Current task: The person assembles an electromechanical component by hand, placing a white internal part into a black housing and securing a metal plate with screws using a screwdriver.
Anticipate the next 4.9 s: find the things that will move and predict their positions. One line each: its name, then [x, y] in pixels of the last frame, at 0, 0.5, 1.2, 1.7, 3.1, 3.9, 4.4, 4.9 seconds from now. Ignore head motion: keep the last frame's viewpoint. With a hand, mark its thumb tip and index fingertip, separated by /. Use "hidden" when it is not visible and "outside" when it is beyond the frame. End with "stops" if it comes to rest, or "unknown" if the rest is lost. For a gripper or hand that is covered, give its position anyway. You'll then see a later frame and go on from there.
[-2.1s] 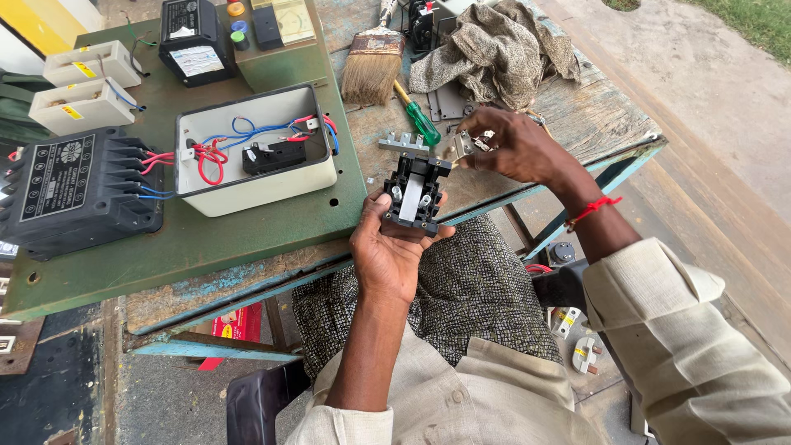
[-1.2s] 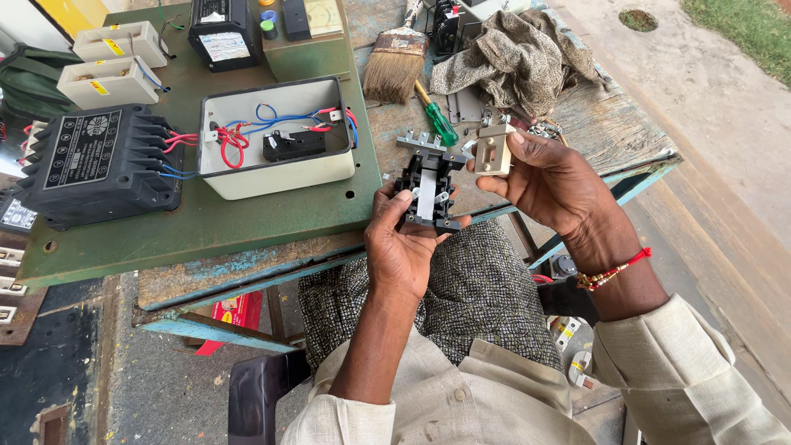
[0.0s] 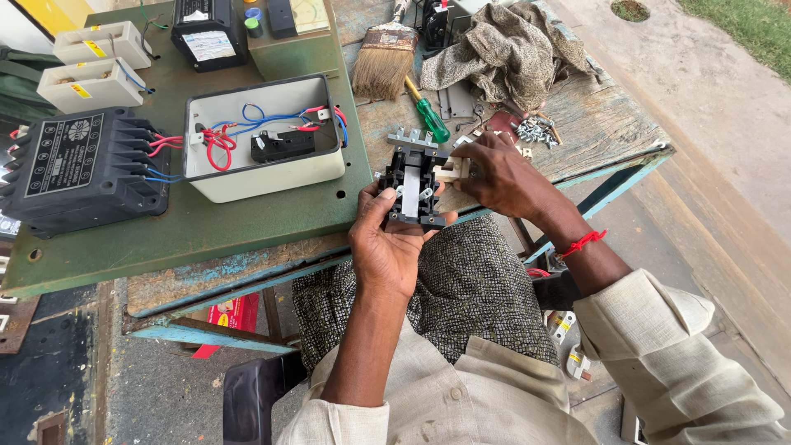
white coil bobbin: [455, 166] [460, 165] [486, 140] [478, 148] [437, 160] [435, 166] stops
left hand: [389, 195]/[392, 177] [390, 193]/[395, 177] [390, 189]/[393, 178] [389, 190]/[392, 178] [396, 185]/[391, 171] [399, 186]/[390, 173] stops
right hand: [458, 188]/[455, 156] [465, 188]/[460, 157] [504, 132]/[485, 132] [493, 146]/[476, 128] [448, 185]/[434, 148] [447, 190]/[431, 154] [449, 190]/[430, 151] [443, 194]/[426, 155]

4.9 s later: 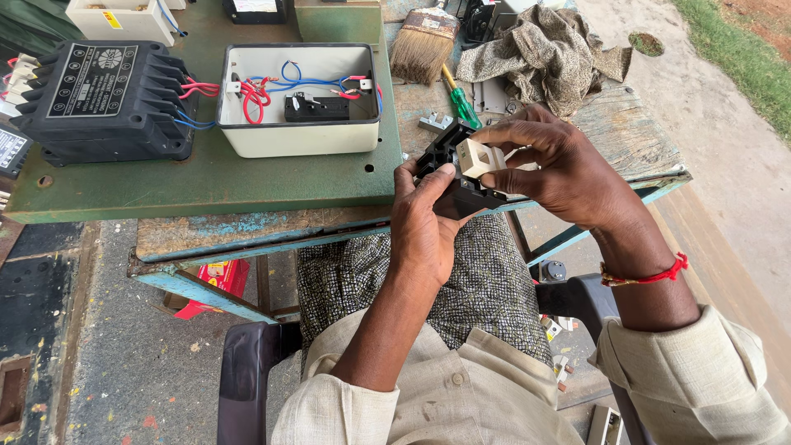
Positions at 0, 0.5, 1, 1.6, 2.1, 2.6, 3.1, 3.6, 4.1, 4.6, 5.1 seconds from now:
black contactor housing: [456, 174] [452, 166] [448, 170] [449, 179] [458, 174] [459, 174] [464, 179] [471, 195] [424, 161] [420, 164] [419, 169]
white coil bobbin: [480, 158] [476, 165] [474, 178] [457, 179] [463, 174] [464, 176] [471, 180] [476, 194] [436, 156] [429, 161] [429, 164]
grey E-shaped metal core: [434, 124] [434, 124] [434, 124] [434, 124] [434, 124] [434, 124] [434, 124] [434, 124] [434, 124] [438, 127] [488, 108]
left hand: [445, 168]/[434, 155] [443, 172]/[430, 151] [465, 179]/[436, 156] [444, 177]/[430, 154] [446, 175]/[430, 155] [452, 171]/[436, 153] [465, 176]/[460, 159] [474, 191]/[469, 164] [429, 163]/[409, 138] [424, 163]/[405, 137] [425, 164]/[409, 142]
right hand: [485, 183]/[475, 140] [482, 190]/[472, 147] [473, 204]/[468, 161] [486, 171]/[483, 136] [484, 164]/[467, 158] [483, 166]/[468, 162] [490, 173]/[476, 153] [494, 190]/[478, 164] [563, 118]/[551, 121] [447, 139]/[455, 115] [511, 119]/[480, 123]

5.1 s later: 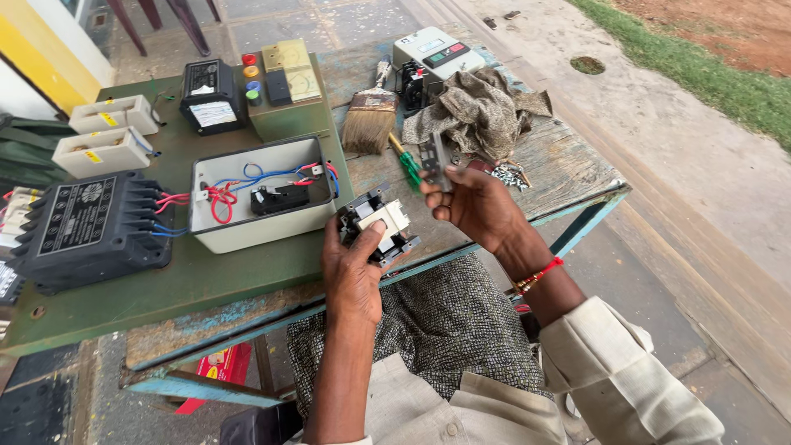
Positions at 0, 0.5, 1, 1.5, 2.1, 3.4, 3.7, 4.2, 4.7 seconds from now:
black contactor housing: [376, 230] [379, 227] [377, 225] [379, 224] [374, 225] [385, 230] [395, 232] [390, 225] [392, 223]
white coil bobbin: [384, 224] [387, 219] [389, 220] [390, 220] [385, 223] [405, 218] [414, 225] [401, 218] [400, 215]
grey E-shaped metal core: [434, 162] [434, 185] [400, 203] [422, 209] [383, 205] [385, 213] [397, 218] [383, 224] [382, 222]
left hand: [380, 226]/[364, 208] [382, 223]/[363, 203] [384, 223]/[361, 202] [386, 224]/[361, 205] [384, 223]/[363, 208] [380, 225]/[368, 207] [388, 227]/[382, 207] [379, 228]/[370, 207] [382, 227]/[363, 200]
right hand: [451, 170]/[426, 178] [445, 181]/[421, 201] [416, 217]/[415, 216] [435, 196]/[424, 205] [402, 223]/[408, 213] [391, 239]/[402, 180] [405, 236]/[405, 199] [401, 248]/[409, 197] [404, 239]/[401, 217]

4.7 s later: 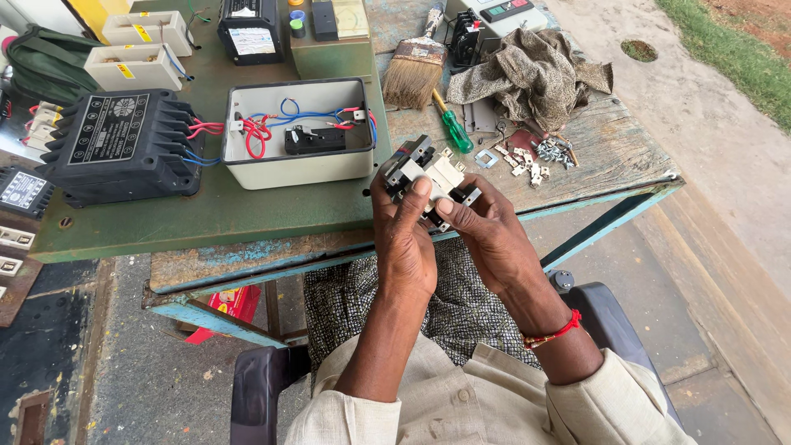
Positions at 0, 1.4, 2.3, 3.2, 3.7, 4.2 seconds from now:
black contactor housing: [430, 185] [439, 188] [436, 186] [439, 186] [456, 185] [466, 184]
white coil bobbin: [440, 178] [441, 183] [433, 181] [441, 182] [456, 179] [467, 176]
grey E-shaped metal core: [421, 183] [444, 203] [441, 202] [450, 200] [460, 196] [465, 191]
left hand: [420, 189]/[400, 158] [437, 199]/[415, 173] [425, 199]/[430, 175] [436, 197]/[421, 170] [425, 192]/[429, 178] [425, 197]/[439, 177]
right hand: [443, 204]/[439, 181] [465, 209]/[470, 159] [453, 206]/[480, 152] [480, 193]/[481, 154] [496, 184]/[484, 156] [508, 179]/[492, 158]

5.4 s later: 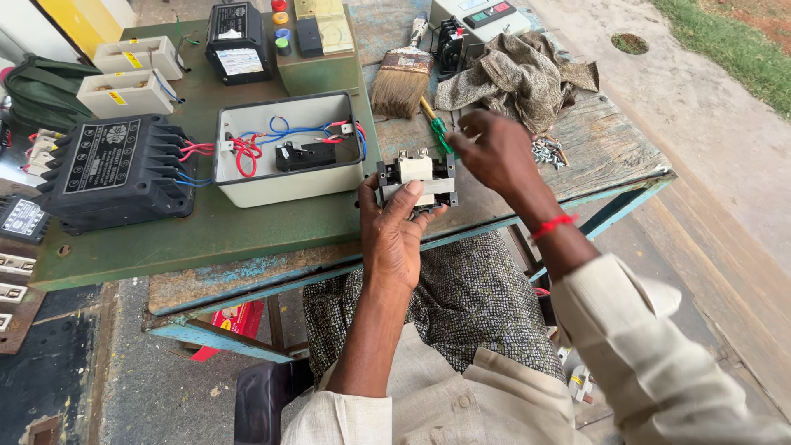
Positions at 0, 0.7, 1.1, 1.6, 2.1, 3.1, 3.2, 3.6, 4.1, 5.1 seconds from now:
black contactor housing: [417, 182] [419, 177] [425, 183] [425, 180] [408, 181] [430, 189] [430, 190] [434, 195] [436, 196] [432, 189]
white coil bobbin: [417, 173] [421, 166] [437, 171] [439, 172] [439, 180] [440, 199] [441, 203] [454, 211] [450, 208] [435, 187]
grey E-shaped metal core: [423, 188] [424, 178] [436, 184] [439, 184] [441, 195] [446, 221] [446, 224] [453, 229] [459, 232] [436, 208]
green-handled screwdriver: [436, 125] [488, 144] [555, 118] [546, 153] [515, 162] [486, 152] [477, 153] stops
left hand: [412, 187]/[391, 171] [418, 175]/[397, 169] [435, 182]/[408, 169] [439, 181]/[408, 168] [451, 184]/[415, 175] [435, 228]/[408, 166] [440, 230]/[411, 163] [450, 239]/[422, 164] [448, 232]/[425, 170] [427, 207]/[410, 174]
right hand: [449, 137]/[462, 129] [516, 152]/[502, 166] [488, 151]/[506, 126] [464, 167]/[490, 156] [435, 173]/[457, 152] [458, 205]/[458, 164] [454, 211]/[454, 157] [465, 218]/[457, 161] [462, 211]/[454, 168] [451, 218]/[452, 165]

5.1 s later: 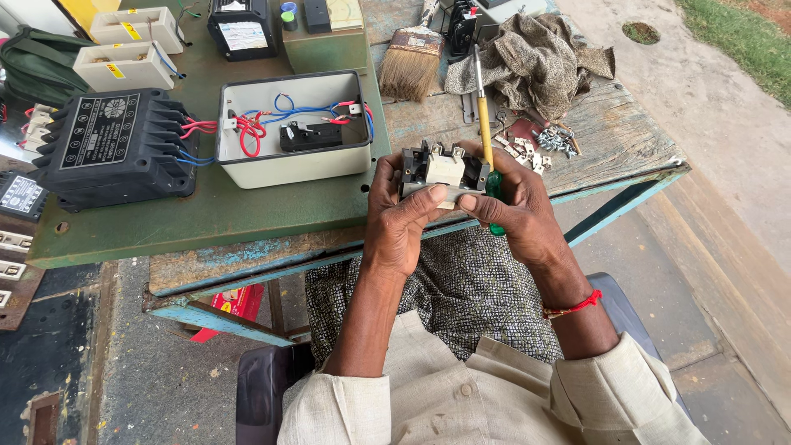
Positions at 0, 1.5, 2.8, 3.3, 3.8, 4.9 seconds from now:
black contactor housing: [441, 173] [452, 183] [441, 172] [439, 170] [446, 173] [459, 171]
white coil bobbin: [445, 171] [472, 186] [443, 166] [442, 159] [446, 165] [459, 166]
grey E-shaped metal core: [445, 193] [469, 207] [453, 180] [443, 178] [457, 175] [469, 174]
green-handled screwdriver: [486, 140] [503, 144] [601, 151] [575, 134] [548, 111] [529, 116]
left hand: [436, 192]/[418, 157] [467, 215]/[441, 173] [447, 178]/[421, 167] [447, 175]/[426, 169] [445, 177]/[426, 172] [445, 184]/[445, 174]
right hand: [460, 203]/[462, 149] [484, 208]/[473, 155] [561, 148]/[537, 155] [511, 154]/[516, 139] [514, 148]/[515, 149] [512, 141]/[503, 140]

